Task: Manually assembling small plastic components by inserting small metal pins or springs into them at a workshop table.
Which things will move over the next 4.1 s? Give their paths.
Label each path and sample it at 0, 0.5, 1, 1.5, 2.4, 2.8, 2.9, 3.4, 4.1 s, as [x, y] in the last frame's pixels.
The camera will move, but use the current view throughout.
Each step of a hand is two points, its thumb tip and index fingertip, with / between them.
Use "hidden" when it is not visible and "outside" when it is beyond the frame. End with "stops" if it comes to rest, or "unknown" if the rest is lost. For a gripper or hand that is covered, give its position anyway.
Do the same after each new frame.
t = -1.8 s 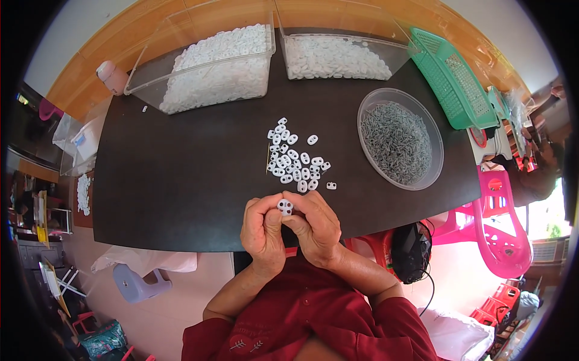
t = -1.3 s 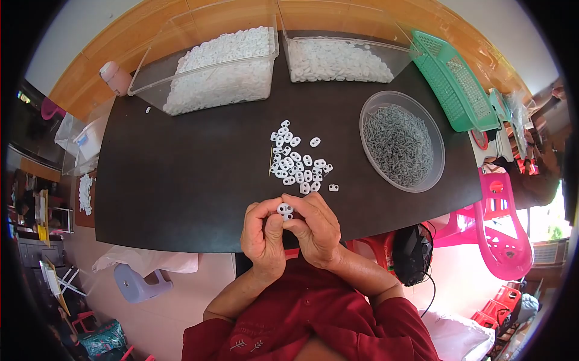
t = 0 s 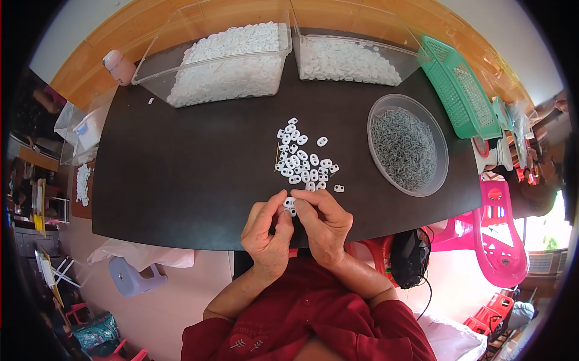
white plastic cord lock assembly: [289, 205] [287, 201] [283, 203] [285, 209] [280, 210] [276, 209] [275, 210] [275, 209] [287, 218]
left hand: [285, 214]/[282, 194] [283, 213]/[278, 192] [279, 211]/[275, 191] [280, 215]/[280, 197] [272, 215]/[274, 199] [270, 212]/[270, 198] [268, 215]/[270, 199] [267, 212]/[270, 201] [276, 219]/[280, 207]
right hand: [301, 203]/[297, 192] [299, 201]/[295, 189] [295, 204]/[292, 193] [287, 220]/[289, 197] [280, 218]/[284, 198] [275, 219]/[280, 199] [276, 218]/[279, 199] [278, 211]/[278, 200] [294, 219]/[294, 206]

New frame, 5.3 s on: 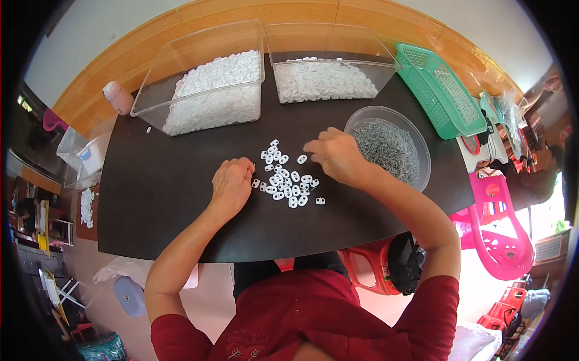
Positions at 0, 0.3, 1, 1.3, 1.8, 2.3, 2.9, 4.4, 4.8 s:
small white plastic insert: [320, 200] [320, 200] [320, 200] [320, 200] [320, 200] [320, 200] hidden [277, 223] [278, 224]
left hand: [248, 172]/[248, 172] [256, 175]/[256, 171] [313, 185]/[312, 182] [307, 187]/[307, 184] [281, 174]/[280, 173] [306, 202]/[308, 197] [307, 213]/[307, 210] [278, 223]/[281, 221] [277, 225]/[278, 222]
right hand: [316, 157]/[311, 151] [310, 160]/[307, 155] [320, 170]/[321, 167] [330, 184]/[332, 180] [314, 196]/[316, 194] [333, 180]/[335, 179] [330, 207]/[329, 201] [291, 226]/[290, 221] [287, 230]/[287, 222]

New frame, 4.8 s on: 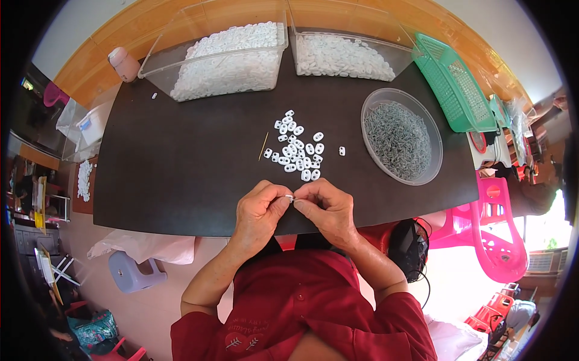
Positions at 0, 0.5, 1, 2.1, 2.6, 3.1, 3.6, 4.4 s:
small white plastic insert: [289, 197] [289, 199] [282, 193] [252, 186] [233, 186] [270, 191] [280, 192] [277, 193]
small metal spring: [294, 199] [292, 201] [286, 195] [261, 176] [267, 185] [273, 195] [284, 194] hidden
left hand: [288, 198]/[289, 196] [288, 200]/[288, 197] [282, 195]/[282, 194] [248, 184]/[254, 184] [230, 185]/[236, 183] [267, 191]/[271, 189] [279, 192]/[281, 194] [277, 193]/[277, 194]
right hand: [298, 205]/[299, 197] [296, 203]/[298, 198] [291, 196]/[293, 190] [294, 172]/[292, 162] [258, 179]/[260, 177] [281, 195]/[281, 187] [289, 195]/[291, 186] unknown

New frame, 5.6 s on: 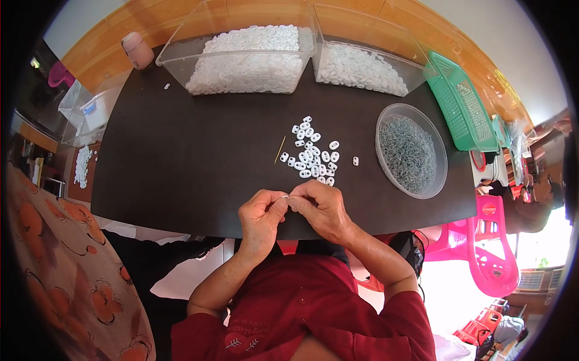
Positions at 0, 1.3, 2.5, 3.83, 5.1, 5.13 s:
white oval two-hole plastic shell: [305, 173] [297, 178] [294, 182] [288, 185] stops
right hand: [292, 200]/[295, 196] [303, 180]/[300, 174] [301, 183]/[298, 175] [295, 188]/[291, 179] stops

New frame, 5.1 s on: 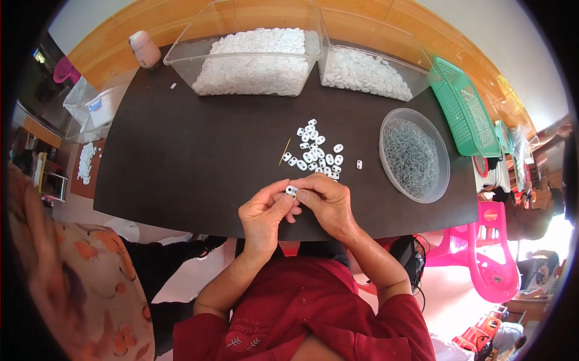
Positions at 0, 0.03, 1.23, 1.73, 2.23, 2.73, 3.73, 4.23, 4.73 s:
small white plastic insert: [292, 195] [292, 195] [289, 202] [283, 205] [281, 205] [281, 206] [278, 203] [284, 204] [285, 208]
white oval two-hole plastic shell: [291, 190] [291, 191] [288, 196] [283, 200] [281, 201] [281, 203] [278, 201] [283, 200] [284, 205]
left hand: [289, 196]/[289, 181] [289, 196]/[288, 181] [283, 202]/[282, 185] [276, 203]/[280, 191] [275, 208]/[279, 190] [273, 207]/[277, 193] [267, 197]/[273, 194] [273, 201]/[280, 188] [274, 205]/[280, 196]
right hand: [301, 194]/[294, 183] [300, 194]/[294, 183] [288, 206]/[293, 186] [282, 208]/[289, 191] [280, 209]/[289, 192] [279, 210]/[287, 194] [275, 208]/[282, 192] [278, 209]/[288, 188] [279, 211]/[288, 194]

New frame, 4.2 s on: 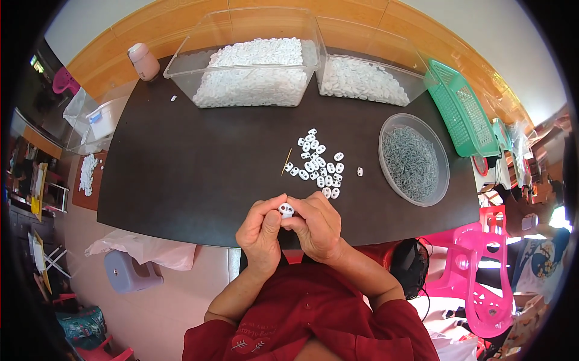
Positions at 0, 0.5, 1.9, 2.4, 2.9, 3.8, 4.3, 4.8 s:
left hand: [276, 212]/[282, 198] [277, 215]/[283, 206] [302, 200]/[318, 186] [291, 171]/[298, 164] [299, 155]/[300, 150] [303, 181]/[304, 178] [309, 190]/[310, 188] [315, 202]/[315, 197]
right hand: [281, 218]/[291, 198] [282, 220]/[290, 203] [356, 141]/[354, 134] [350, 180]/[348, 177] [351, 185]/[347, 181] [330, 187]/[337, 182] [353, 187]/[362, 180] [384, 160]/[386, 156]

